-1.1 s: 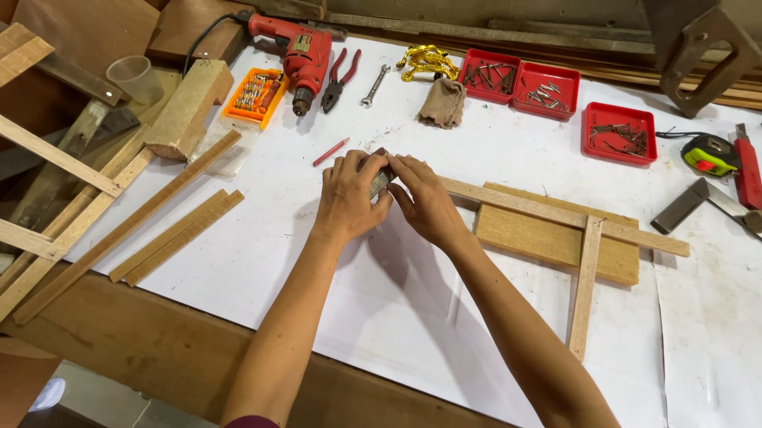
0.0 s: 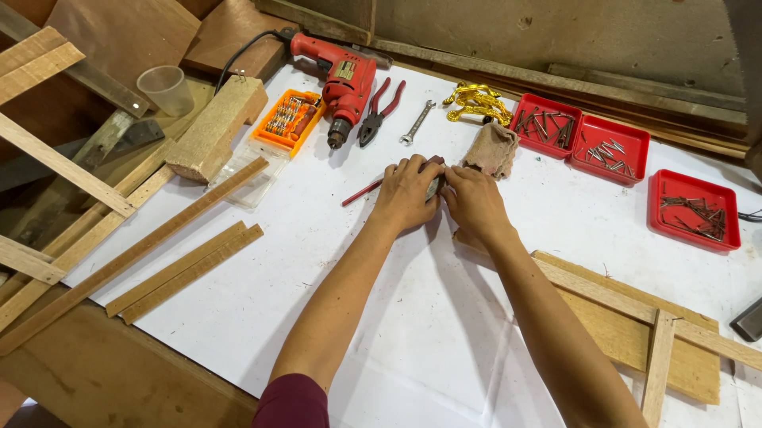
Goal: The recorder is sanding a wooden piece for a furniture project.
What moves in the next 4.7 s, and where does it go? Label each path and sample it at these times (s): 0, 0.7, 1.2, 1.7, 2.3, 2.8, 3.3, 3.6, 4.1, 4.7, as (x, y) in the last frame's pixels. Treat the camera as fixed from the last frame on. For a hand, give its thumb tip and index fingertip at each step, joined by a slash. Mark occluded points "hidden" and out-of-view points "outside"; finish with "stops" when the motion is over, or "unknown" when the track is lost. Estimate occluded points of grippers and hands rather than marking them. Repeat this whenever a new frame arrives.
sandpaper-wrapped sanding block: (433, 182) (440, 199) stops
left hand: (435, 198)/(441, 170) (450, 231)/(456, 206) (516, 327)/(523, 314) (592, 380)/(591, 373) (679, 411)/(678, 406) (753, 407)/(761, 402) outside outside outside outside
right hand: (444, 189)/(444, 172) (460, 228)/(463, 198) (523, 344)/(530, 306) (597, 401)/(606, 365) outside/(711, 405) outside outside outside outside outside

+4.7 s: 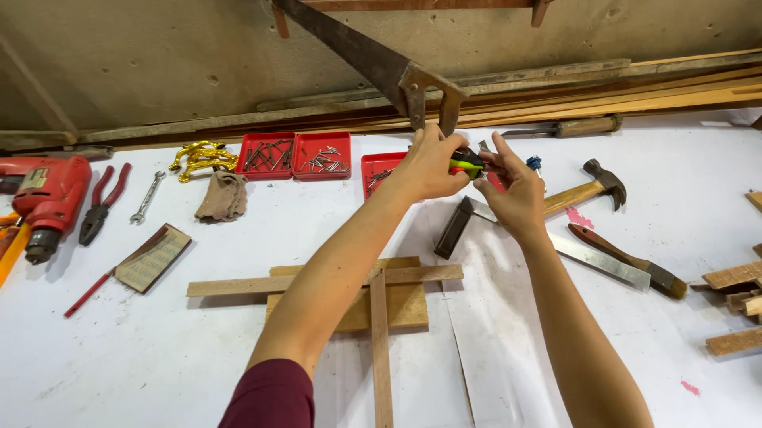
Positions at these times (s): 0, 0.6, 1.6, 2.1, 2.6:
black and neon green tape measure: (466, 163) (367, 280) (336, 327) (319, 311) (322, 313)
left hand: (463, 178)/(465, 146) (382, 293)/(357, 266) (323, 305)/(340, 313) (324, 348)/(328, 293) (325, 329)/(329, 307)
right hand: (475, 182)/(497, 133) (402, 290)/(397, 266) (375, 317)/(366, 303) (383, 296)/(380, 288) (366, 327)/(361, 299)

